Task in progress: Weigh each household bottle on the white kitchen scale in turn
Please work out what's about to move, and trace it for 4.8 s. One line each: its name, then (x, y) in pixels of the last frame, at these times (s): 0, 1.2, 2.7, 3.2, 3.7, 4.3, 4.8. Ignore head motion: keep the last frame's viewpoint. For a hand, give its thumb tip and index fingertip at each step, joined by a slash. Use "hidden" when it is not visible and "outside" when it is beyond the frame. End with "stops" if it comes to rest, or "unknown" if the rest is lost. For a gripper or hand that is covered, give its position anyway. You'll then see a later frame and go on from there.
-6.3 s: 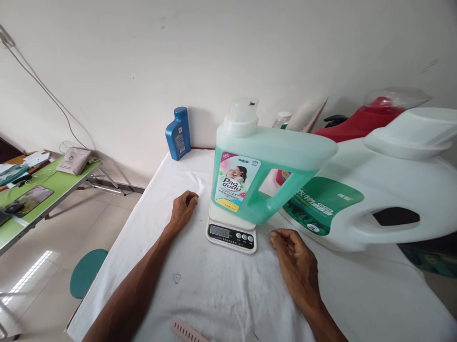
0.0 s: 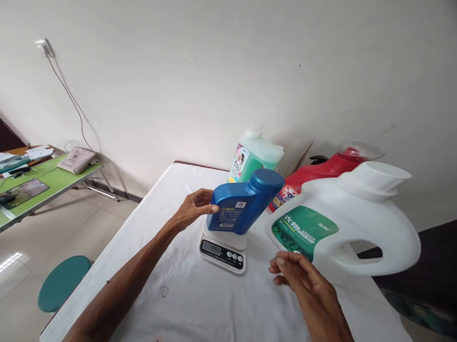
blue plastic bottle: (241, 205) (241, 204) (241, 204) (238, 204) (313, 233) (332, 272) (337, 272)
left hand: (219, 208)/(220, 198) (200, 203)/(200, 211) (197, 197)/(200, 198) (196, 200)/(202, 209) stops
right hand: (277, 255)/(277, 259) (270, 241)/(260, 254) (271, 243)/(264, 254) (241, 201)/(242, 189) (286, 228)/(301, 219) (314, 257)/(350, 260) (331, 323)/(363, 330)

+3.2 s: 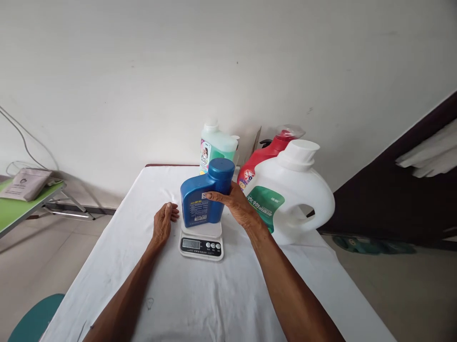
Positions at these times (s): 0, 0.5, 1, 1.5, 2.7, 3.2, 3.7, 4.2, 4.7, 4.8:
translucent green detergent bottle: (216, 146) (216, 146) (216, 146) (216, 146) hidden (198, 161) (184, 150) (203, 182) stops
blue plastic bottle: (206, 197) (264, 208) (286, 236) stops
right hand: (205, 194)/(206, 183) (241, 210)/(253, 199) (269, 229)/(295, 223) (285, 281)/(304, 278) unknown

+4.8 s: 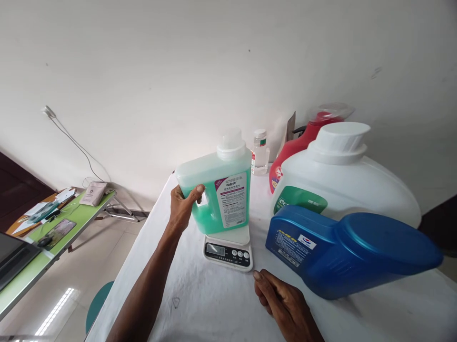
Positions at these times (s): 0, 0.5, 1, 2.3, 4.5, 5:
translucent green detergent bottle: (219, 189) (219, 190) (219, 190) (219, 190) (180, 165) (176, 160)
left hand: (202, 186)/(196, 198) (171, 210)/(179, 218) (173, 216)/(178, 224) (195, 228)/(194, 236) (168, 155)/(167, 169) (163, 151)/(163, 164)

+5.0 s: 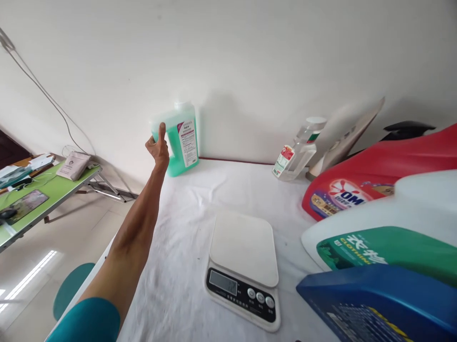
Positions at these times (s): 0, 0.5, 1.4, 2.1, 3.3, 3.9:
blue plastic bottle: (375, 306) (375, 306) outside (245, 218) (252, 215) (252, 215)
left hand: (161, 125)/(159, 143) (174, 127)/(155, 127) unknown

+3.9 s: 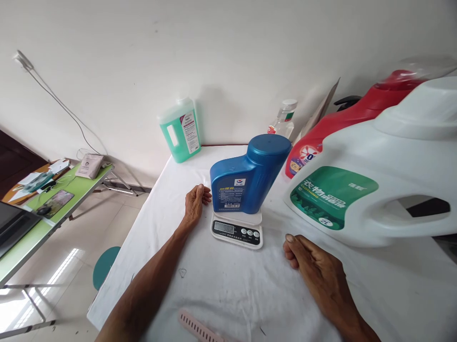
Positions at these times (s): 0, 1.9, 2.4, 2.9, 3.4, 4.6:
blue plastic bottle: (245, 179) (212, 138) (203, 139) stops
small clear bottle with white cap: (283, 123) (283, 123) (283, 123) (283, 123) (285, 128) (241, 183)
left hand: (204, 183)/(210, 193) (215, 140)/(200, 134) (208, 137)/(196, 136) (246, 134)/(235, 111) (302, 113)/(288, 115) (258, 170)/(248, 168)

